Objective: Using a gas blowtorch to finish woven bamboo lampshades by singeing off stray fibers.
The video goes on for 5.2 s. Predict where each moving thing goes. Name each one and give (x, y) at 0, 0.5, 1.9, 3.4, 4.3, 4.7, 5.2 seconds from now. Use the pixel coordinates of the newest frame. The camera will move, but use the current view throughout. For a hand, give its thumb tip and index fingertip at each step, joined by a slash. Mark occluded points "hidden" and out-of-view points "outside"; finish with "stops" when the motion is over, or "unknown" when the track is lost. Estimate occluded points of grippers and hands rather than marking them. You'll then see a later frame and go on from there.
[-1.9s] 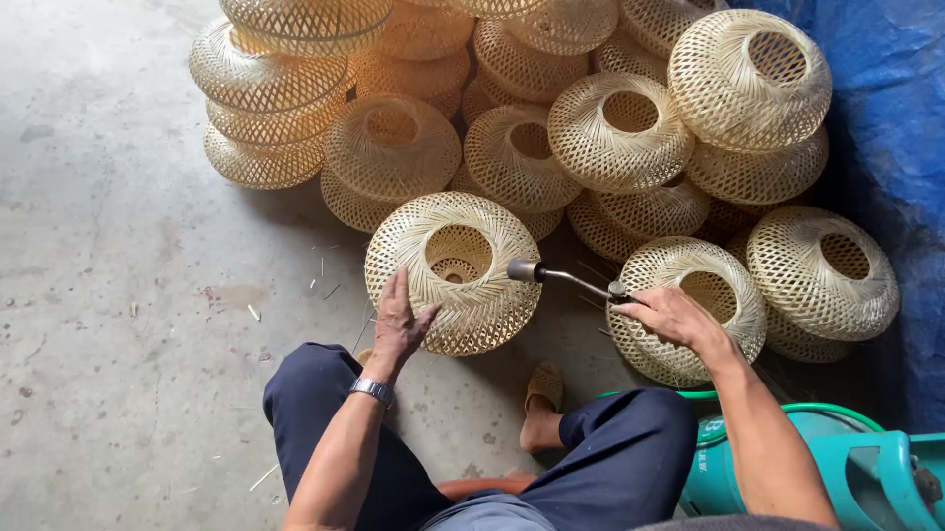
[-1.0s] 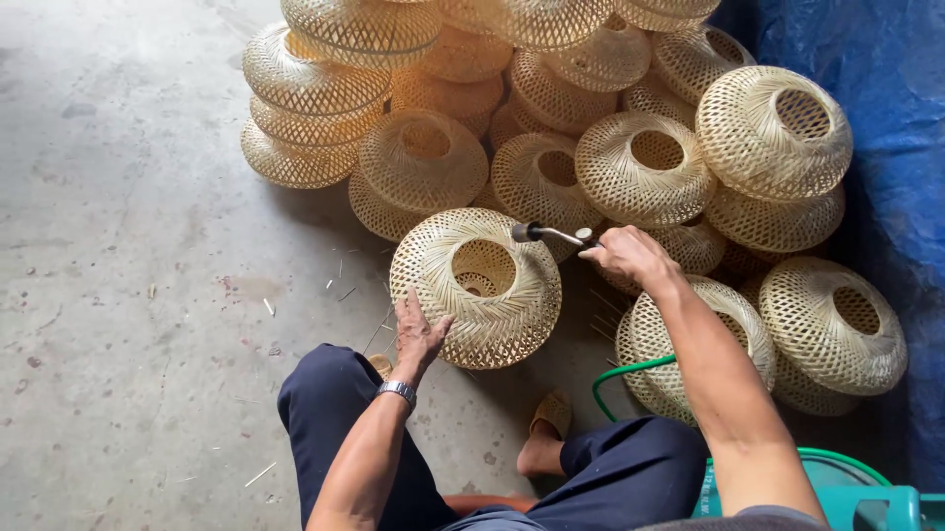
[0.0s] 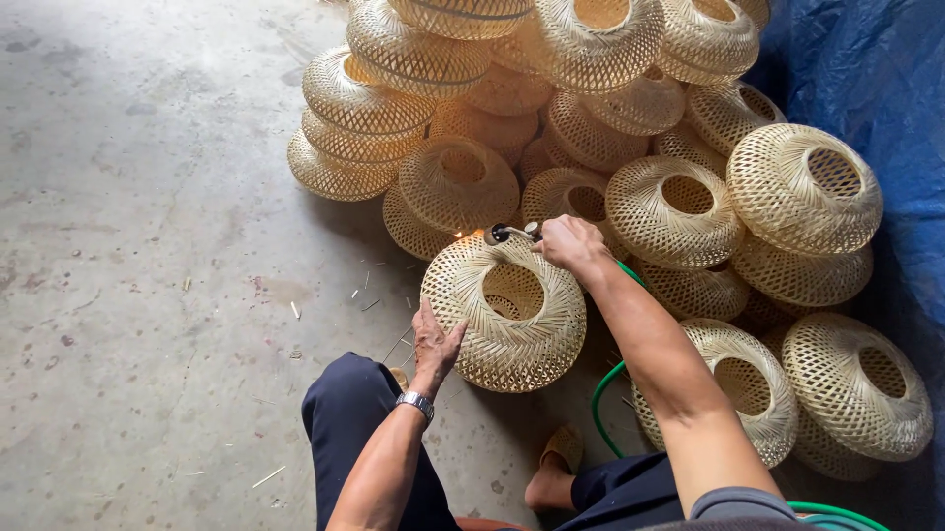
gas blowtorch with green hose: (518, 233) (493, 265) (530, 361) (597, 397) (652, 372) (649, 360) (633, 325)
left hand: (465, 322)/(420, 295) (427, 315)/(398, 292) (411, 314)/(385, 289) (414, 312)/(388, 288) (474, 342)/(471, 312) (515, 366)/(510, 308) (483, 369)/(505, 314)
right hand: (529, 249)/(550, 246) (507, 280)/(527, 281) (562, 395)/(582, 392) (633, 437)/(653, 436) (678, 410)/(701, 419) (680, 395)/(699, 402) (669, 361)/(667, 365)

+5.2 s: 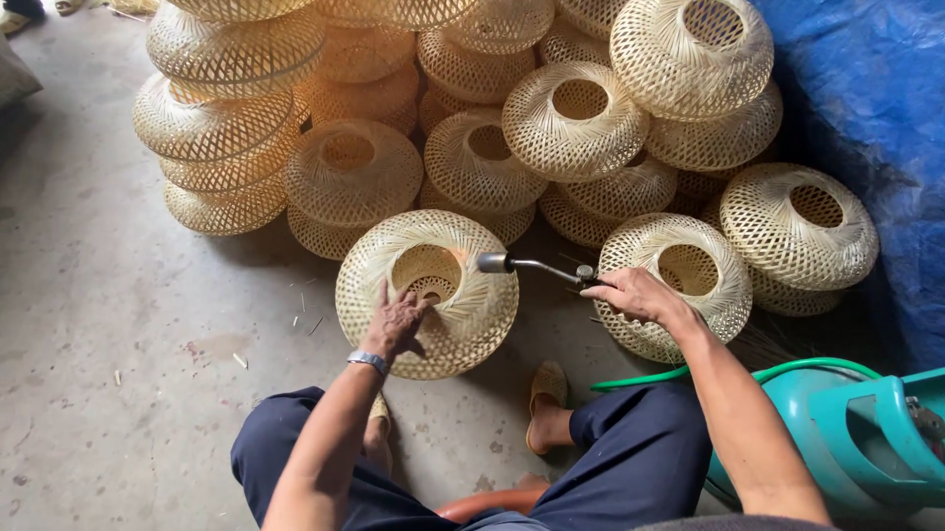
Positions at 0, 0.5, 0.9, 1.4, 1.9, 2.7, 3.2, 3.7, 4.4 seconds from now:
woven bamboo lampshade: (427, 294) (432, 306) (422, 308) (426, 307) (424, 310) (424, 312) (421, 319) (408, 293) (371, 275)
gas blowtorch with green hose: (546, 268) (538, 272) (538, 285) (550, 287) (566, 284) (576, 324) (542, 271) (553, 270) (529, 279)
left hand: (424, 359)/(430, 296) (477, 349)/(456, 296) (478, 350)/(446, 306) (474, 350)/(442, 294) (477, 360)/(442, 325) (449, 326)/(453, 316) (449, 324)/(449, 323) (457, 312)/(439, 307) (401, 270)/(408, 271)
right hand: (588, 294)/(591, 296) (577, 301)/(589, 297) (574, 312)/(589, 306) (591, 316)/(600, 313) (601, 311)/(610, 306) (623, 341)/(638, 337) (584, 297)/(598, 295) (613, 306)/(607, 290) (586, 325)/(598, 317)

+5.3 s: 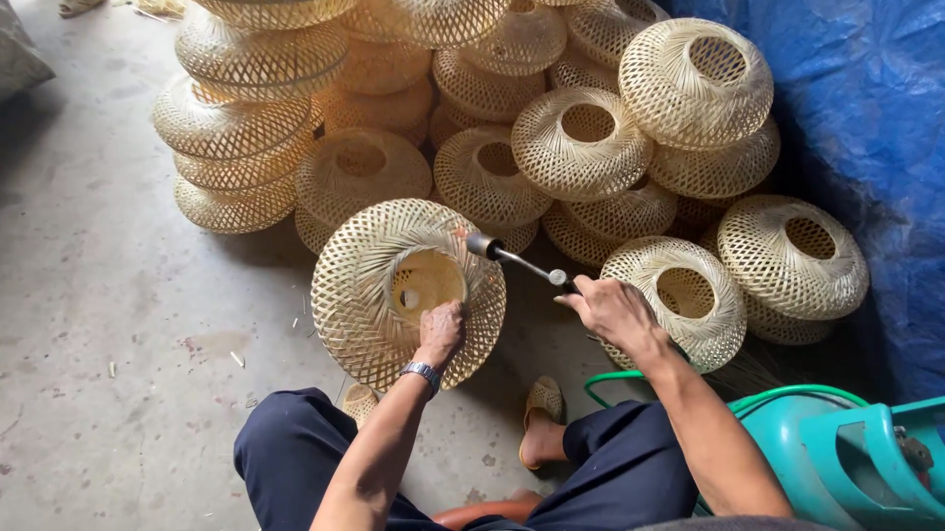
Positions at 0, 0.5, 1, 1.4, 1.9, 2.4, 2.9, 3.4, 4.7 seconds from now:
woven bamboo lampshade: (409, 296) (442, 308) (453, 309) (449, 311) (448, 315) (451, 319) (447, 306) stops
gas blowtorch with green hose: (529, 265) (494, 296) (467, 310) (478, 304) (478, 302) (477, 297) stops
left hand: (456, 316)/(459, 315) (473, 328)/(461, 306) (472, 354)/(464, 316) (476, 357)/(459, 317) (479, 329)/(461, 313) (456, 342)/(453, 329) (456, 369)/(458, 312) (453, 379)/(452, 320) (485, 343)/(471, 297)
right hand: (563, 297)/(584, 296) (526, 332)/(542, 329) (485, 350)/(492, 341) (492, 344)/(499, 340) (491, 339)/(497, 332) (492, 331)/(500, 326) (501, 325)/(515, 326) stops

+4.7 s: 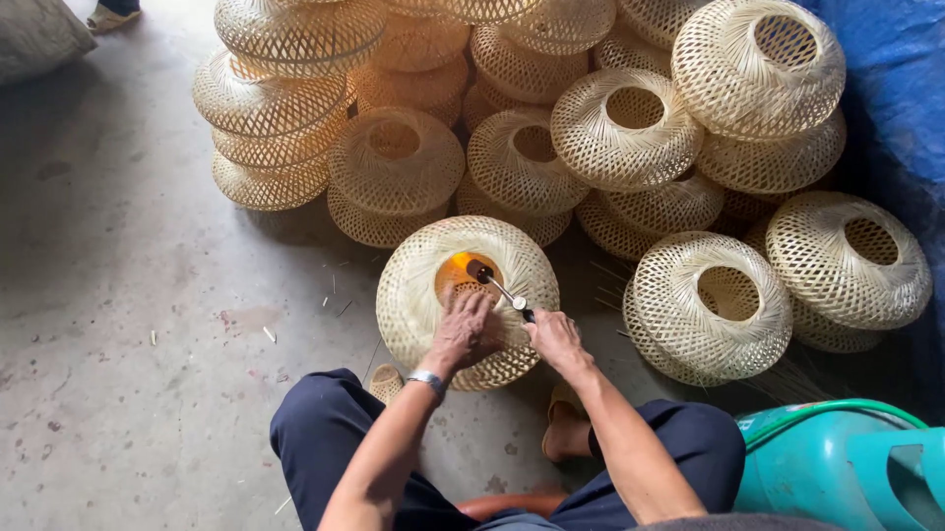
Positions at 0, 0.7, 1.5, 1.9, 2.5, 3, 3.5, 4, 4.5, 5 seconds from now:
woven bamboo lampshade: (468, 302) (470, 311) (460, 304) (437, 296) (437, 268) (461, 265) (467, 276) (482, 281) (452, 297) (426, 291)
gas blowtorch with green hose: (505, 292) (507, 293) (507, 296) (499, 284) (523, 298) (530, 311) (548, 325) (548, 307) (583, 344) (617, 334)
left hand: (506, 343)/(493, 296) (478, 368)/(471, 331) (490, 353)/(478, 293) (483, 347)/(483, 318) (471, 352)/(475, 329) (469, 359)/(484, 336) (467, 368)/(488, 341) (480, 379)/(485, 367) (453, 373)/(457, 357) (428, 301)/(411, 275)
right hand: (525, 324)/(536, 322) (526, 328)/(536, 323) (526, 329)/(538, 325) (521, 319)/(534, 314) (554, 327)/(567, 324) (563, 347)/(580, 340) (577, 349)/(589, 340) (581, 356)/(595, 346) (643, 402)/(629, 386) (684, 384)/(677, 393)

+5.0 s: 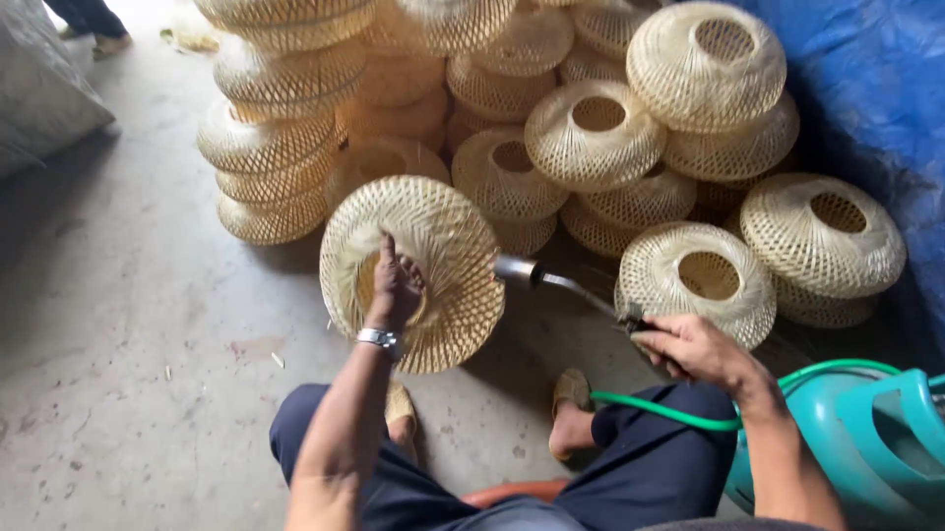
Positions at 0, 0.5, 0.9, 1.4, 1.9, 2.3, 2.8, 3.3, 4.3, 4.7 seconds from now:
woven bamboo lampshade: (412, 273) (370, 219) (344, 226) (332, 213) (333, 216) (330, 228) (312, 184) (317, 203) (332, 206) (334, 200)
gas blowtorch with green hose: (583, 292) (557, 277) (527, 266) (511, 275) (506, 285) (514, 286) (518, 274) (509, 278) (519, 293) (519, 277)
left hand: (413, 280)/(398, 261) (318, 226)/(348, 219) (270, 222)/(297, 216) (267, 222)/(293, 212) (263, 222)/(288, 204) (256, 222)/(280, 199) (222, 204)/(285, 178) (282, 213)/(303, 219) (253, 219)/(312, 204) (245, 230)/(319, 206)
right hand: (644, 328)/(641, 339) (613, 323)/(616, 317) (572, 321)/(572, 310) (559, 330)/(553, 322) (553, 329)/(551, 326) (562, 325)/(559, 315) (565, 324)/(560, 315) (552, 327)/(550, 313) (567, 334)/(567, 336) (565, 326)/(563, 328)

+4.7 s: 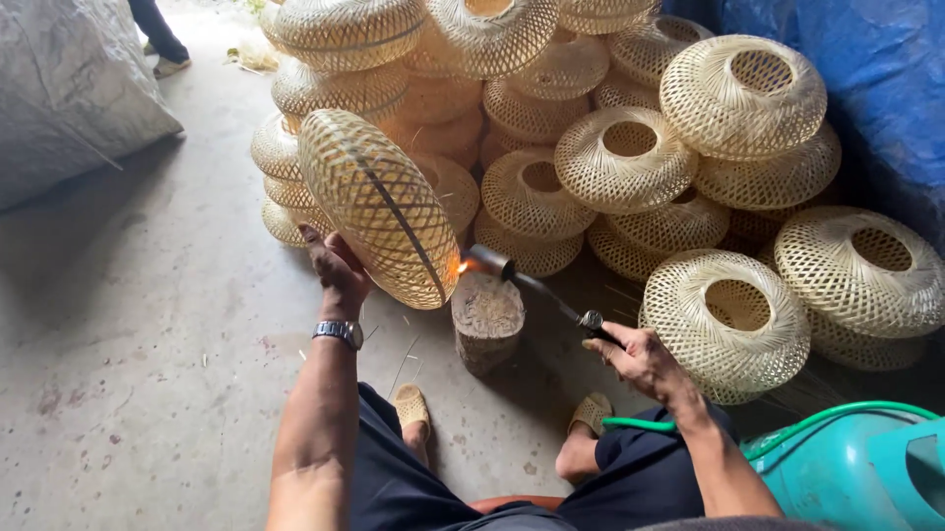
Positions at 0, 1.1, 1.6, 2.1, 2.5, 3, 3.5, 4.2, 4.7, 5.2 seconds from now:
woven bamboo lampshade: (380, 208) (376, 221) (377, 207) (384, 209) (396, 224) (378, 201) (383, 220) (378, 206) (379, 209) (347, 222)
gas blowtorch with green hose: (551, 295) (547, 307) (553, 305) (550, 294) (542, 311) (543, 323) (540, 321) (551, 300) (551, 301) (537, 320)
left hand: (298, 229)/(365, 212) (297, 222)/(344, 209) (296, 229)/(353, 208) (299, 219)/(362, 210) (303, 216)/(364, 220) (299, 227)/(355, 209) (300, 225)/(354, 218) (302, 229)/(349, 215) (307, 237)/(353, 225) (323, 223)/(333, 233)

